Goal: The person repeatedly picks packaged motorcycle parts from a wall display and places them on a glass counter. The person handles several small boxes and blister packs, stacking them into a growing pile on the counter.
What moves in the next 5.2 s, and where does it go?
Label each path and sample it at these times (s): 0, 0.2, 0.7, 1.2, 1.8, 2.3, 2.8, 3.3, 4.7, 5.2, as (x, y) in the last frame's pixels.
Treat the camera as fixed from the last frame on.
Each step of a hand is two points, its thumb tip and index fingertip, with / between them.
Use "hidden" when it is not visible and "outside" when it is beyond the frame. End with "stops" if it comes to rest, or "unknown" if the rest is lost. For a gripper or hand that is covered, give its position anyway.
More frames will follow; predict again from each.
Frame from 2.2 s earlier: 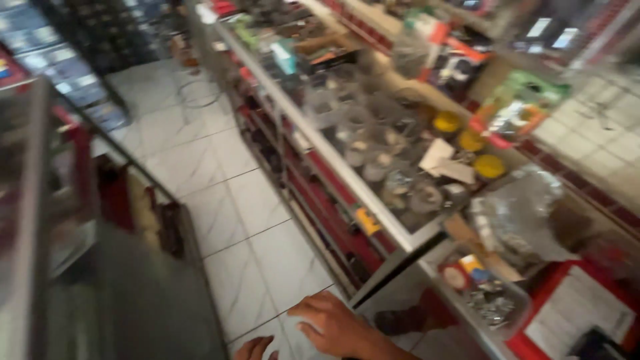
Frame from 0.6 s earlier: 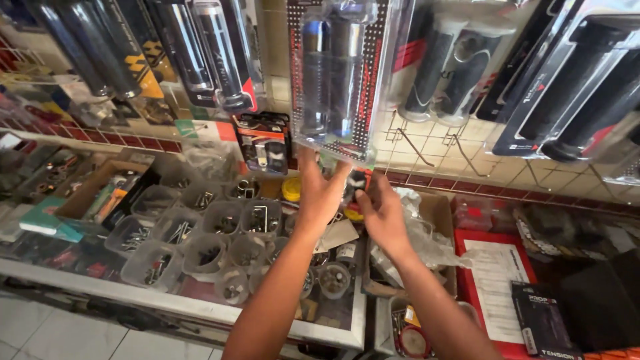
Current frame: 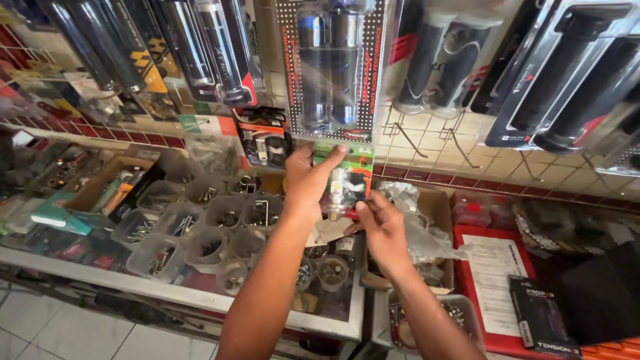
green LED bulb blister pack: (343, 182) (338, 184) (338, 261) (311, 356) outside hidden hidden hidden hidden hidden
left hand: (343, 148)/(339, 143) (337, 154)/(337, 153) (320, 268)/(328, 262) outside outside unknown
right hand: (358, 203)/(349, 194) (358, 210)/(350, 196) (367, 277)/(353, 272) (341, 344)/(328, 340) outside unknown

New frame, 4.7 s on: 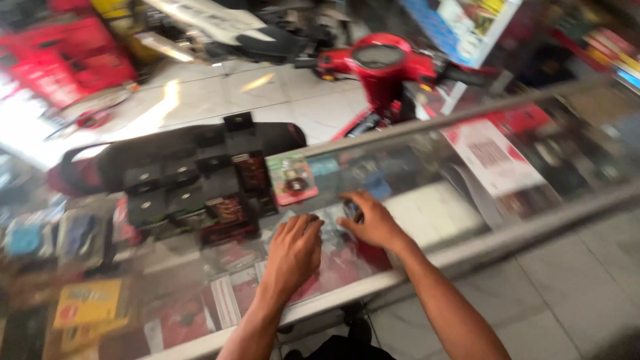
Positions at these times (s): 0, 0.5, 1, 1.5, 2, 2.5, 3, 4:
left hand: (315, 237)/(319, 224) outside outside outside unknown
right hand: (336, 223)/(340, 194) outside outside outside unknown

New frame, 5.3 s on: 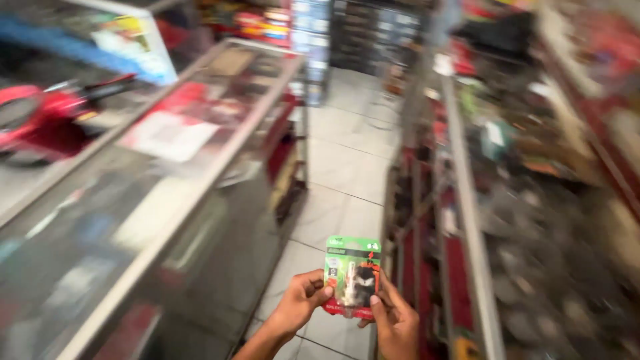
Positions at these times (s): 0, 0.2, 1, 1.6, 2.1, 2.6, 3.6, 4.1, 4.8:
green LED bulb blister pack: (352, 277) (264, 270) outside outside outside outside outside outside hidden
left hand: (334, 287)/(344, 284) (251, 287)/(257, 275) outside outside outside outside outside (40, 318)/(28, 303) outside
right hand: (374, 298)/(379, 271) (293, 285)/(298, 252) (31, 306)/(11, 289) outside outside outside outside (75, 305)/(63, 290) outside

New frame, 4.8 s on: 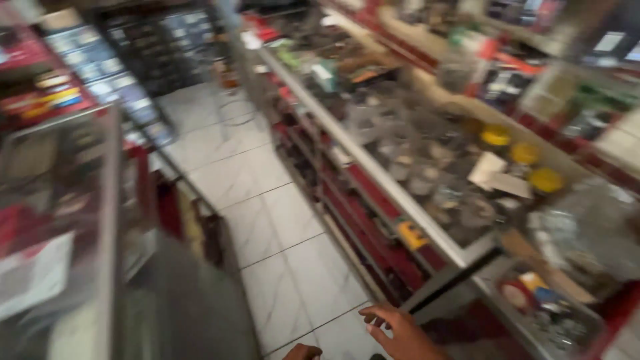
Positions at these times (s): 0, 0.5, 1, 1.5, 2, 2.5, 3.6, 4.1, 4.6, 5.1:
green LED bulb blister pack: (595, 112) (595, 112) (595, 112) (586, 115) (572, 118) (560, 125) (466, 201) (356, 229) (225, 268) outside
left hand: (321, 350)/(322, 348) (404, 265)/(406, 263) (499, 165)/(507, 156) (583, 101)/(591, 87) (591, 96)/(598, 89) (587, 90)/(581, 72) (453, 195)/(461, 195) (347, 246)/(353, 240) (221, 287)/(230, 281) outside
right hand: (369, 331)/(362, 314) (464, 266)/(461, 250) (552, 184)/(566, 171) (564, 128)/(603, 108) (571, 128)/(598, 118) (562, 139)/(571, 126) (483, 216)/(481, 204) (372, 231)/(365, 221) (259, 262)/(246, 247) outside

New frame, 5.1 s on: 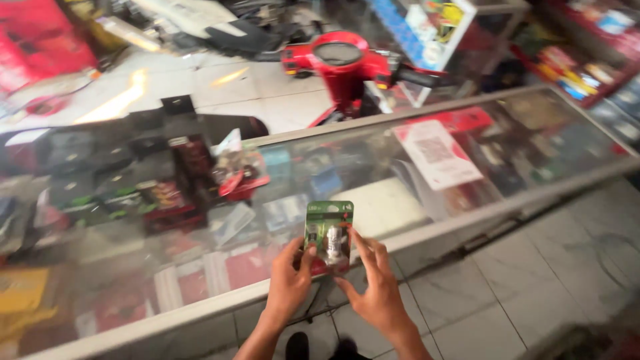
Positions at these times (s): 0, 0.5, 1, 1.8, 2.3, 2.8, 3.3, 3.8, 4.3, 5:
green LED bulb blister pack: (328, 237) (311, 178) (301, 157) (263, 153) (264, 157) (266, 157) (259, 169) (259, 169) hidden hidden
left hand: (313, 249)/(312, 241) (293, 195)/(287, 188) (260, 174)/(236, 151) (254, 187)/(237, 162) (256, 188)/(238, 164) (253, 185)/(237, 164) (294, 205)/(293, 193) (355, 317)/(358, 311) outside outside
right hand: (338, 282)/(355, 231) (313, 217)/(309, 167) (302, 186)/(298, 143) (273, 179)/(265, 134) (276, 175)/(266, 137) (286, 171)/(276, 138) (318, 203)/(318, 182) (380, 332)/(384, 315) outside outside

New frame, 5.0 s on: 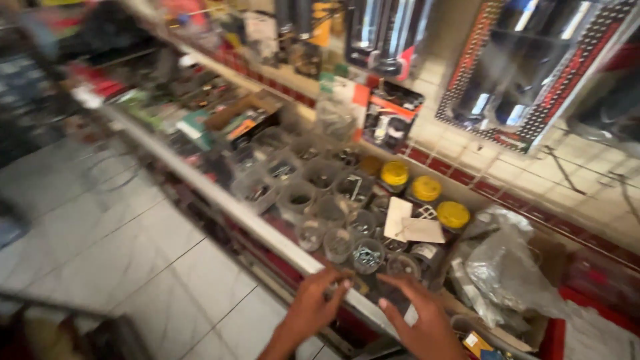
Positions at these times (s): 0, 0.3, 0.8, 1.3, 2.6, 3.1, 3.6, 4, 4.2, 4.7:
black and orange bulb blister pack: (390, 118) (390, 118) (390, 119) (385, 123) (369, 162) (305, 270) outside outside outside outside
left hand: (348, 285)/(348, 277) (353, 188)/(355, 171) (369, 91)/(372, 63) (376, 79)/(377, 75) (353, 142)/(363, 138) (294, 285)/(301, 286) outside outside outside outside
right hand: (382, 300)/(381, 275) (390, 214)/(398, 197) (394, 150)/(401, 145) (393, 148)/(395, 147) (388, 183)/(383, 182) (325, 283)/(317, 276) outside outside outside unknown

